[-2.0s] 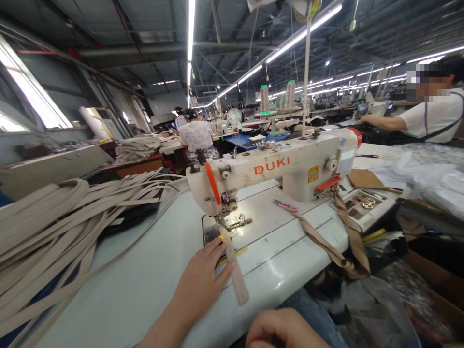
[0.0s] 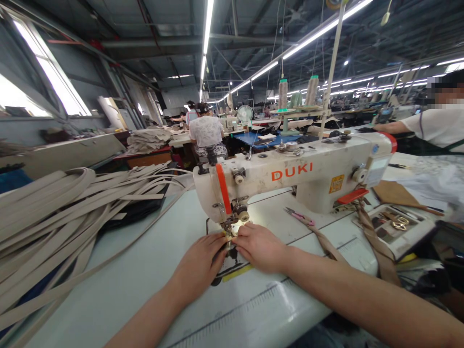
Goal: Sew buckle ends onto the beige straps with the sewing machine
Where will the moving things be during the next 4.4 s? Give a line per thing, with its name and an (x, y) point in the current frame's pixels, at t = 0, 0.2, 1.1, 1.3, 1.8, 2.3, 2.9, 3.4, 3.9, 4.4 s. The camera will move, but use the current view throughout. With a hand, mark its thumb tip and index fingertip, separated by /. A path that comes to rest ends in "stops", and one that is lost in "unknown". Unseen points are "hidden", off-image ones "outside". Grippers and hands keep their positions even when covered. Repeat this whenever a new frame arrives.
left hand: (226, 249)/(231, 240) (225, 249)/(230, 239) (225, 246)/(230, 238) (225, 246)/(230, 237) (226, 247)/(231, 237) (226, 246)/(232, 239) (220, 234)/(227, 235) (214, 233)/(219, 234) (216, 246)/(222, 242) (222, 245)/(230, 243)
right hand: (236, 249)/(235, 246) (236, 248)/(237, 248) (237, 247)/(237, 249) (237, 247)/(237, 249) (238, 239)/(240, 245) (239, 239)/(239, 244) (240, 239)/(238, 244) (239, 239)/(237, 243) (235, 246)/(233, 246) (236, 247)/(235, 245)

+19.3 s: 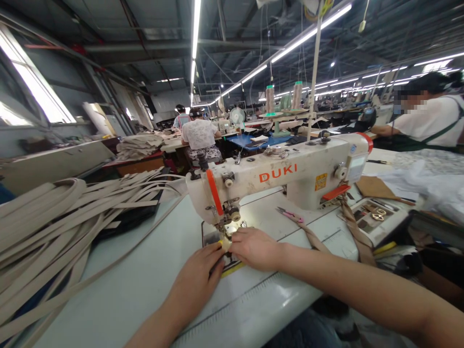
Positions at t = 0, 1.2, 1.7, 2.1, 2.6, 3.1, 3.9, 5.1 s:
beige strap: (225, 245) (225, 238) (225, 240) (224, 238) (216, 241) stops
pink thread snips: (291, 215) (291, 215) (291, 215) (291, 215) (291, 215) (291, 215) (281, 214) (228, 241)
left hand: (222, 261)/(226, 252) (221, 244)/(225, 238) (219, 243)/(225, 237) (215, 230)/(221, 233) (208, 248)/(211, 245) (205, 251)/(209, 247) (214, 242)/(218, 247) (212, 238)/(214, 244)
right hand: (233, 253)/(234, 253) (231, 246)/(232, 249) (231, 246)/(232, 248) (231, 244)/(233, 249) (233, 241)/(234, 245) (231, 246)/(228, 243) (272, 218)/(272, 219) (223, 246)/(234, 241)

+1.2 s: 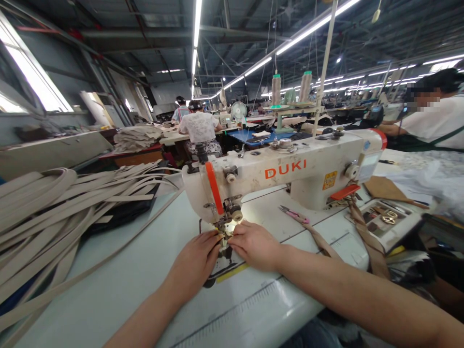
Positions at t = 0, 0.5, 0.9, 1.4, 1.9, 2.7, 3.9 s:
beige strap: (224, 238) (224, 239) (223, 237) (215, 241) stops
pink thread snips: (294, 215) (294, 215) (294, 215) (294, 215) (294, 215) (284, 214) (227, 241)
left hand: (220, 244)/(224, 238) (218, 243)/(224, 237) (214, 229)/(220, 232) (206, 248)/(209, 245) (202, 252)/(206, 247) (212, 241)/(216, 247) (210, 238)/(212, 243)
right hand: (230, 246)/(231, 249) (230, 246)/(231, 249) (231, 245)/(232, 250) (233, 241)/(233, 245) (231, 247)/(227, 243) (276, 218)/(275, 219) (222, 247)/(233, 241)

